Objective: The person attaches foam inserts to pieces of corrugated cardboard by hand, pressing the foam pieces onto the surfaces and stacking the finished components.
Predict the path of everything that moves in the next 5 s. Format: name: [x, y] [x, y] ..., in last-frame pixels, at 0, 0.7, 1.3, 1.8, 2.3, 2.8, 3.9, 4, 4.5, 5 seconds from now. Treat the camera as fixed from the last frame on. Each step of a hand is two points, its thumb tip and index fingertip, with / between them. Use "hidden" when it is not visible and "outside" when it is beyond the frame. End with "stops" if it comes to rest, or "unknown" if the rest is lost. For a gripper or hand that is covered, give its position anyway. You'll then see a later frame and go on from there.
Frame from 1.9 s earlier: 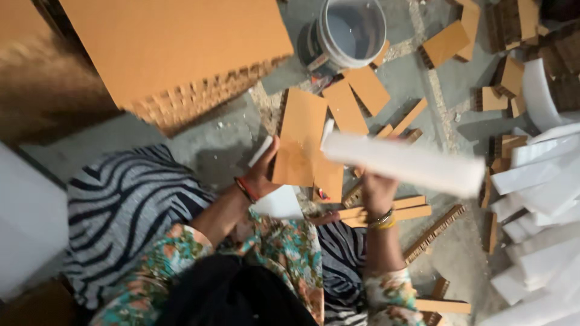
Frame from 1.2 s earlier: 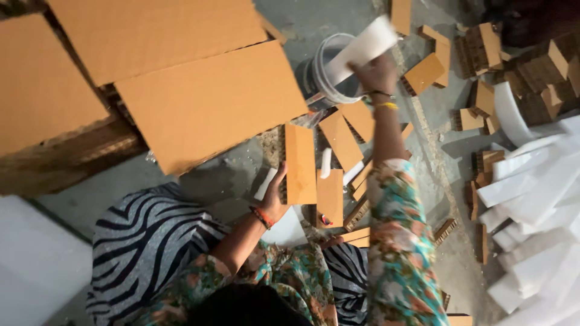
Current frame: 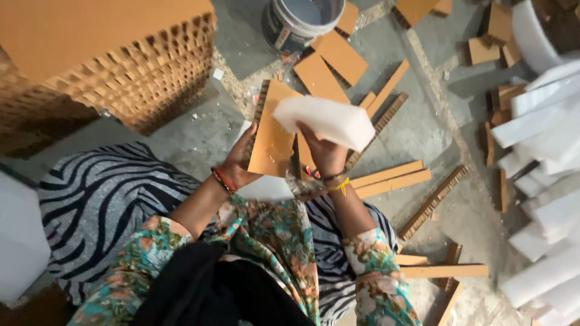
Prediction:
long white foam block: [324, 121] [299, 142] [315, 164] [346, 114] [321, 132] [362, 118] [337, 102] [324, 112] [335, 112] [338, 124]
rectangular honeycomb cardboard piece: [274, 129] [264, 118] [277, 130] [278, 142] [255, 116] [271, 129] [269, 123] [263, 117] [241, 110] [254, 114]
left hand: [253, 122]/[284, 126] [237, 119]/[269, 120] [256, 128]/[279, 130] [263, 135]/[284, 141] [229, 111]/[259, 112] [251, 122]/[274, 126] [246, 112]/[273, 113] [240, 108]/[268, 108] [218, 104]/[244, 97] [229, 108]/[255, 107]
right hand: [301, 126]/[311, 115] [271, 158]/[281, 138] [291, 143]/[305, 128] [317, 115]/[335, 99] [295, 143]/[299, 129] [321, 126]/[332, 112] [312, 128]/[315, 123] [305, 137]/[310, 124] [313, 144]/[316, 123] [332, 140]/[345, 116]

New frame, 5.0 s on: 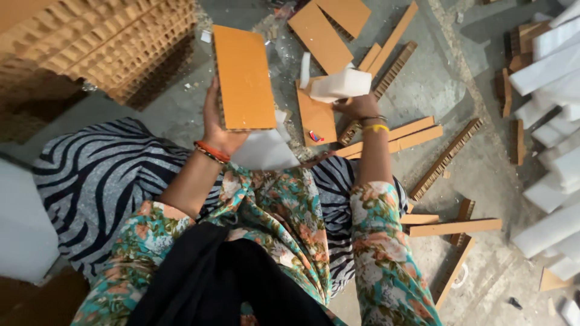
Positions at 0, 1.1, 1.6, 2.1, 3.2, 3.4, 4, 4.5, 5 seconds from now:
long white foam block: [340, 85] [350, 81] [350, 81] [350, 81] [375, 116] [390, 94] [358, 85] [375, 83] [367, 76]
rectangular honeycomb cardboard piece: [244, 79] [449, 85] [490, 27] outside hidden hidden hidden hidden hidden
rectangular honeycomb cardboard piece: [316, 113] [316, 113] [316, 113] [316, 113] [298, 83] [252, 57] [260, 74] stops
small red and blue wrapper: [315, 137] [315, 137] [315, 137] [315, 137] hidden hidden [281, 117] [297, 108] hidden
left hand: [214, 74]/[243, 70] [261, 103]/[276, 98] [250, 91]/[264, 94] [259, 93]/[273, 97] [287, 134]/[281, 72] [263, 90]/[254, 55] [247, 77]/[244, 49] [258, 75]/[238, 43] [239, 70]/[250, 52]
right hand: [334, 104]/[347, 76] [419, 142]/[514, 133] [496, 37]/[579, 10] [401, 82]/[436, 49] [348, 119]/[366, 91] [351, 106]/[375, 79] [351, 103]/[333, 76] [360, 101]/[344, 71] [340, 91]/[335, 73]

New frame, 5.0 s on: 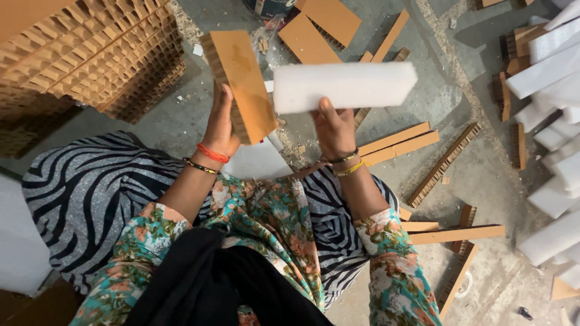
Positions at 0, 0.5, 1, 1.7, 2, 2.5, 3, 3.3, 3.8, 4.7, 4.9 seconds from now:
long white foam block: [344, 87] [326, 72] [303, 87] [262, 82] [261, 79] [266, 83] [283, 97] [279, 150] [322, 98] [290, 117] [284, 119]
rectangular honeycomb cardboard piece: [239, 86] [253, 101] [254, 105] [237, 99] [237, 97] [240, 100] [240, 99] [238, 95] [271, 131] [223, 90] [217, 85]
small red and blue wrapper: hidden hidden hidden [269, 128] [285, 117] [347, 135] [412, 154] stops
left hand: [222, 85]/[234, 69] [228, 86]/[258, 87] [233, 94]/[259, 92] [204, 83]/[244, 77] [202, 81]/[242, 75] [208, 87]/[246, 81] [215, 91]/[250, 89] [211, 87]/[242, 88] [254, 112]/[272, 115] [198, 80]/[229, 74] [192, 73]/[225, 64]
right hand: [319, 102]/[316, 85] [299, 85]/[308, 76] [276, 107]/[283, 95] [275, 129]/[270, 120] [301, 115]/[300, 107] [482, 97]/[470, 90] [259, 129]/[267, 102] [271, 167]/[261, 139] [282, 99]/[298, 82] [268, 134]/[268, 116] [265, 139]/[268, 117]

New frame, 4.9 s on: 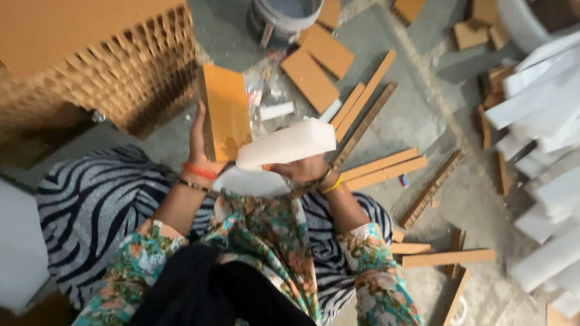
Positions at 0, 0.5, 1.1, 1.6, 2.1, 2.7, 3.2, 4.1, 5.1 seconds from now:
long white foam block: [286, 145] [327, 110] [290, 154] [332, 105] [312, 129] [320, 98] [348, 75] [354, 64] [354, 64]
rectangular honeycomb cardboard piece: [225, 113] [267, 141] [235, 113] [277, 153] [256, 135] [222, 122] [244, 127] [233, 123] [452, 42]
left hand: [203, 102]/[233, 95] [254, 134]/[268, 129] [212, 106]/[239, 103] [261, 138]/[282, 141] [237, 121]/[261, 119] [198, 110]/[226, 100] [228, 113]/[253, 111] [218, 131]/[244, 116] [269, 144]/[275, 147]
right hand: [268, 163]/[271, 143] [294, 119]/[298, 112] [265, 173]/[264, 156] [305, 112]/[314, 106] [286, 139]/[294, 124] [301, 129]/[305, 113] [328, 90]/[346, 87] [247, 170]/[298, 130] [413, 83]/[455, 67]

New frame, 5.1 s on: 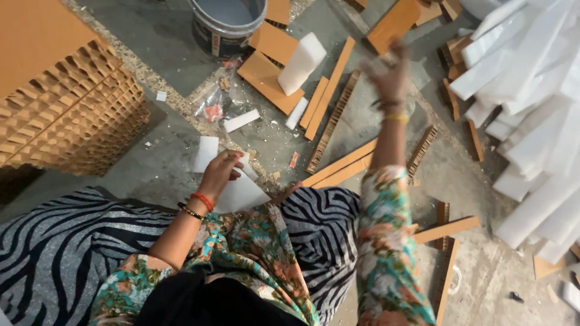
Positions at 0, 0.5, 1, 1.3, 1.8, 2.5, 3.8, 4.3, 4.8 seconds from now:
long white foam block: [302, 63] [291, 67] [287, 89] [294, 76] [281, 96] outside [261, 57] [249, 110] [231, 143]
rectangular honeycomb cardboard piece: [394, 25] [376, 19] stops
rectangular honeycomb cardboard piece: [270, 82] [270, 82] [255, 110] [255, 107] [233, 117] [215, 145] [210, 135] [217, 142] [201, 132]
left hand: [235, 158]/[243, 158] [238, 163]/[243, 162] [212, 148]/[219, 148] [215, 150]/[221, 151] [199, 146]/[213, 143] [198, 138]/[218, 135] [184, 130]/[210, 124] [189, 133]/[218, 132] [174, 130]/[207, 127]
right hand: [363, 71]/[399, 49] [283, 73]/[302, 60] [295, 84]/[294, 82] [285, 89]/[293, 84] [285, 103]/[285, 99] outside [277, 65]/[282, 58] [232, 119]/[238, 105] [216, 158]/[215, 142]

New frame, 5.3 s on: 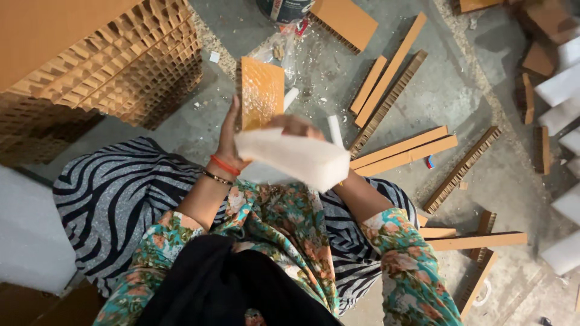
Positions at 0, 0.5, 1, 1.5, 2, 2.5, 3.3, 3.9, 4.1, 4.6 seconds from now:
long white foam block: [293, 157] [331, 83] [363, 82] [350, 87] [305, 147] [315, 117] [332, 111] [387, 4] [376, 18] [349, 62]
rectangular honeycomb cardboard piece: [262, 101] [281, 128] [282, 131] [263, 110] [244, 97] [263, 114] [265, 117] [275, 112] [272, 115] [249, 104]
rectangular honeycomb cardboard piece: [344, 22] [344, 22] [344, 22] [344, 22] [344, 22] [344, 22] [344, 22] [344, 22] [334, 33] [319, 73]
left hand: [233, 98]/[265, 97] [262, 110]/[287, 113] [265, 108]/[287, 110] [239, 93]/[268, 94] [213, 84]/[244, 80] [242, 98]/[269, 97] [242, 98]/[270, 99] [247, 95]/[277, 95] [246, 99]/[277, 101] [220, 95]/[250, 84]
right hand: [268, 158]/[265, 143] [303, 86]/[314, 74] [330, 85]/[339, 75] [315, 99]/[325, 85] [286, 159]/[293, 138] [290, 127]/[300, 107] [321, 104]/[323, 94] [366, 23]/[382, 19] [355, 48]/[372, 48] [349, 90]/[392, 44]

